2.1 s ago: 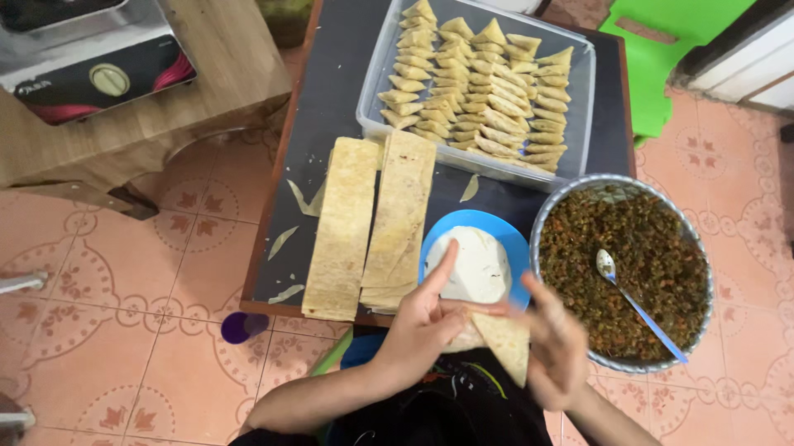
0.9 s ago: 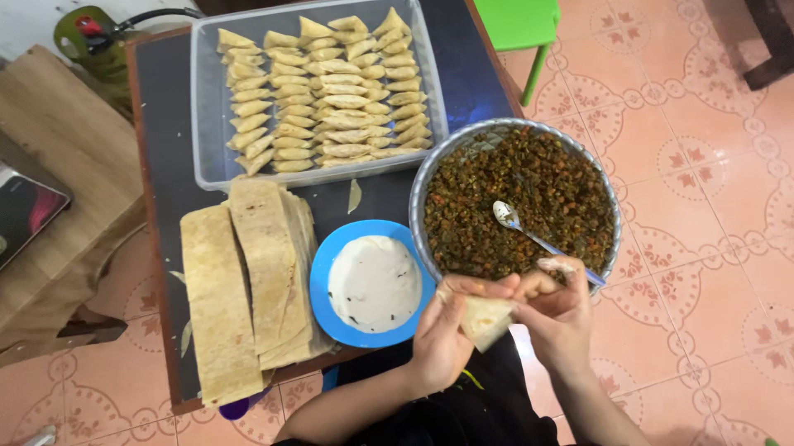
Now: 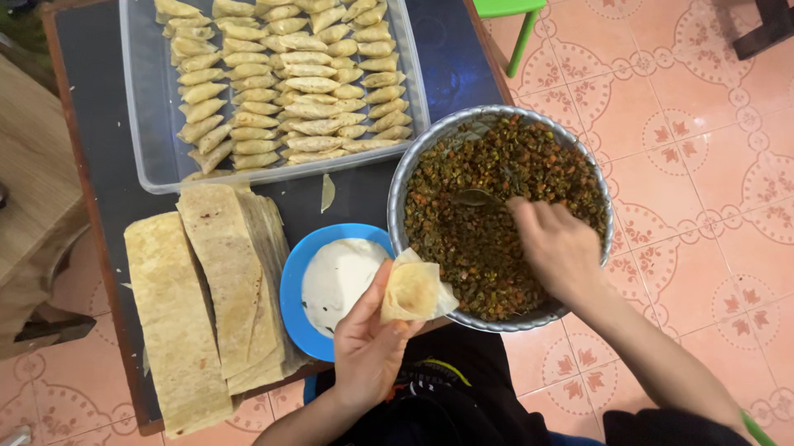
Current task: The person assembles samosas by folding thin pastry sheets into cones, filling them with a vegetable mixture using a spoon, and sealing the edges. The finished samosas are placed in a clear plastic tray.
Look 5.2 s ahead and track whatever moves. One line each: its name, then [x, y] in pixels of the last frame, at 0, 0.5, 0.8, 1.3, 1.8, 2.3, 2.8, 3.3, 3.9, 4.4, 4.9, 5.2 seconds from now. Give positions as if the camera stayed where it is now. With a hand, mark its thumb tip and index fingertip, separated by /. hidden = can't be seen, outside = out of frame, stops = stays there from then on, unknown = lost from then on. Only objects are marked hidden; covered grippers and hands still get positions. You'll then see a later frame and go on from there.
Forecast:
metal spoon: [499, 202] [510, 253] [525, 252] [554, 264] [514, 250] stops
samosa pastry sheet: [414, 289] [416, 272] [456, 268] [494, 277] [495, 280] [487, 295] [482, 319] [479, 295] [464, 309] [383, 331] [270, 359] [289, 362]
left hand: [402, 323]/[389, 267] [403, 301]/[391, 251] [453, 285]/[448, 244] [467, 298]/[473, 260] [485, 309]/[488, 273] [480, 295]/[481, 267] [475, 310]/[478, 247] [461, 290]/[481, 280] [437, 331]/[463, 302] [357, 328]/[373, 313] [282, 376]/[269, 329] [300, 382]/[298, 335]
right hand: [535, 220]/[521, 203] [536, 256]/[544, 231] [559, 268]/[578, 257] [554, 268]/[580, 241] [521, 338]/[524, 299] [522, 370]/[592, 319] [484, 325]/[526, 276] [514, 323]/[518, 288] [497, 336]/[565, 264] [410, 335]/[436, 262] [347, 318]/[308, 312] [341, 338]/[301, 350]

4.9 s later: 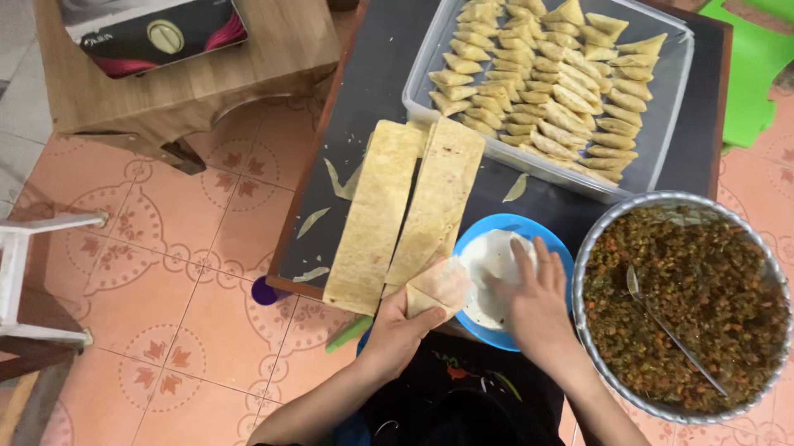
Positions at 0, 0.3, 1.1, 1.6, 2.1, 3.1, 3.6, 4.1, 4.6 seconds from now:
samosa pastry sheet: [435, 290] [455, 303] [461, 286] [487, 300] [496, 295] [501, 314] [533, 320] [647, 42] [595, 48]
left hand: [444, 311]/[443, 265] [459, 324]/[468, 285] [469, 314]/[458, 231] [484, 324]/[491, 247] [507, 306]/[484, 224] [500, 289]/[518, 273] [507, 318]/[511, 262] [403, 302]/[403, 270] [324, 301]/[313, 282]
right hand: [512, 296]/[485, 271] [511, 310]/[477, 298] [508, 320]/[538, 305] [508, 318]/[512, 315] [529, 352]/[550, 349] [537, 329]/[541, 327] [568, 324]/[596, 297] [622, 47]/[648, 30] [397, 264]/[383, 247]

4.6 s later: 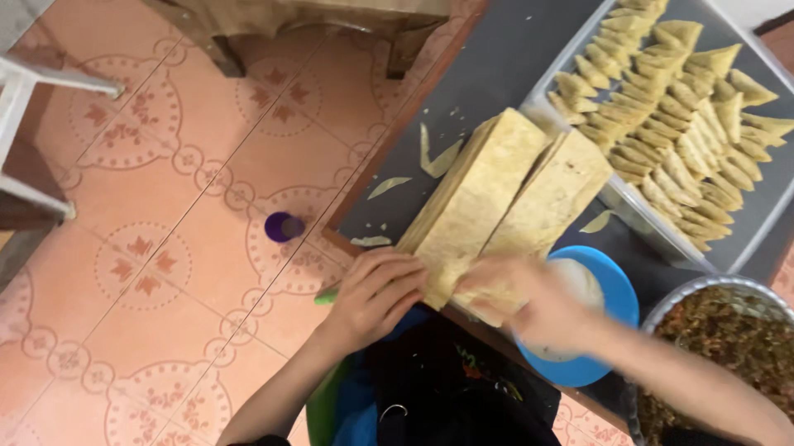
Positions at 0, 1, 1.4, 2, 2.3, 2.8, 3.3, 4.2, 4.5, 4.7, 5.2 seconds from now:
metal spoon: [731, 432] [731, 432] [731, 432] [731, 432] [731, 432] [731, 432] [731, 432] [731, 432] [731, 432] [743, 418] [743, 408]
samosa pastry sheet: [481, 202] [473, 207] [570, 164] [539, 368] [583, 417] [622, 404] outside outside outside [669, 402] [661, 354]
left hand: [420, 294]/[422, 274] [412, 285]/[391, 238] [405, 276]/[402, 247] [538, 383]/[552, 359] [562, 429]/[597, 403] [610, 403]/[647, 379] outside outside outside [688, 423]/[712, 384] [678, 360]/[689, 329]
right hand: [504, 280]/[495, 258] [434, 274]/[447, 248] [596, 209]/[609, 187] [593, 394]/[639, 341] [658, 412]/[737, 398] [639, 420]/[681, 381] outside/[751, 434] outside outside outside outside/[792, 445]

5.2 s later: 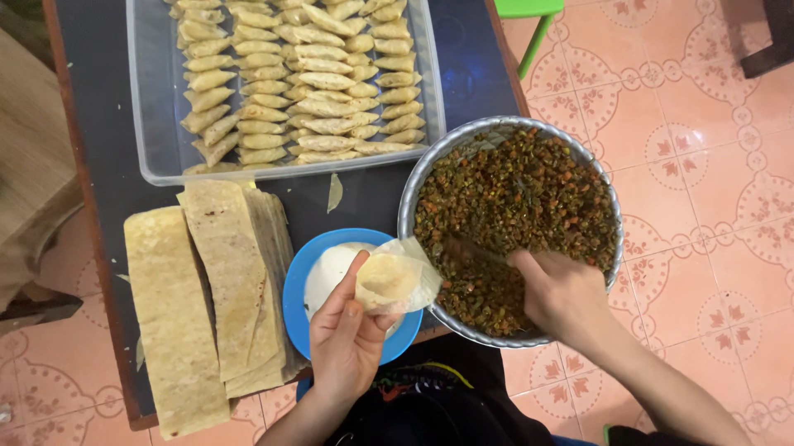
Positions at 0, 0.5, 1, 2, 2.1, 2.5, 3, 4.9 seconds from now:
metal spoon: [489, 255] [517, 288] [534, 268] [527, 258] stops
samosa pastry sheet: [395, 279] [412, 276] [492, 264] [516, 309] [513, 303] [503, 289] [486, 306] [220, 308]
left hand: [359, 302]/[364, 260] [390, 290]/[393, 251] [464, 283]/[470, 245] [504, 318]/[507, 278] [500, 305]/[504, 268] [492, 298]/[492, 266] [470, 298]/[484, 261] [231, 326]/[199, 293]
right hand: [539, 276]/[521, 261] [558, 292]/[554, 270] [584, 303]/[595, 316] [540, 328]/[548, 311] [546, 313]/[568, 290] [508, 324]/[566, 251] [509, 339]/[503, 319] unknown

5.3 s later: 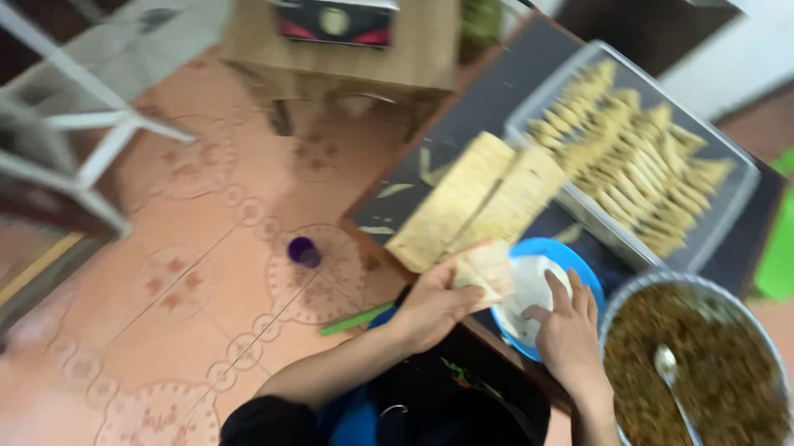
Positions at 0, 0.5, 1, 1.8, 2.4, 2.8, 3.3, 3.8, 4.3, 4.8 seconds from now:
samosa pastry sheet: [484, 273] [488, 313] [500, 300] [538, 318] [553, 224] [534, 141] hidden hidden hidden hidden
samosa pastry sheet: [452, 201] [452, 201] [452, 201] [452, 201] [452, 201] [452, 201] [452, 201] [384, 183] [436, 194] [498, 320]
left hand: [482, 292]/[490, 245] [486, 329]/[507, 289] [496, 314]/[506, 249] [538, 301]/[542, 246] [435, 284]/[440, 229] [349, 261]/[356, 239] [357, 273]/[336, 216] [350, 259]/[322, 203] [370, 254]/[336, 192] [474, 316]/[496, 294]
right hand: [551, 329]/[528, 316] [571, 314]/[532, 313] [536, 315]/[562, 307] [557, 337]/[588, 308] [579, 227]/[588, 196] [531, 142]/[538, 123] [366, 263]/[362, 238] [380, 234]/[383, 208] [472, 229]/[472, 219] [552, 300]/[583, 267]

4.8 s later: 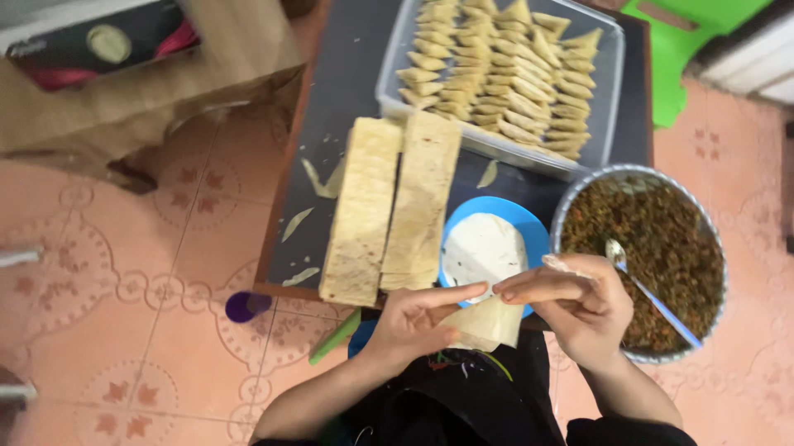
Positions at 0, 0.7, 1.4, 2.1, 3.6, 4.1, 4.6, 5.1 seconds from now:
metal spoon: [649, 294] [649, 294] [649, 294] [649, 294] [646, 319] [685, 307] [681, 296] [666, 277]
samosa pastry sheet: [484, 323] [581, 331] [638, 324] [634, 377] [573, 264] [645, 297] [655, 304] [653, 316]
left hand: [460, 327]/[476, 298] [583, 308]/[557, 236] [652, 301]/[676, 308] [625, 371]/[653, 352] [576, 267]/[575, 242] [642, 294]/[642, 269] [644, 305]/[648, 278] [661, 324]/[660, 292]
right hand: [529, 292]/[551, 256] [608, 348]/[637, 291] [657, 352]/[712, 335] [682, 363]/[715, 331] [684, 319]/[696, 308] [720, 334]/[746, 339] [689, 338]/[740, 312] [717, 357]/[746, 317]

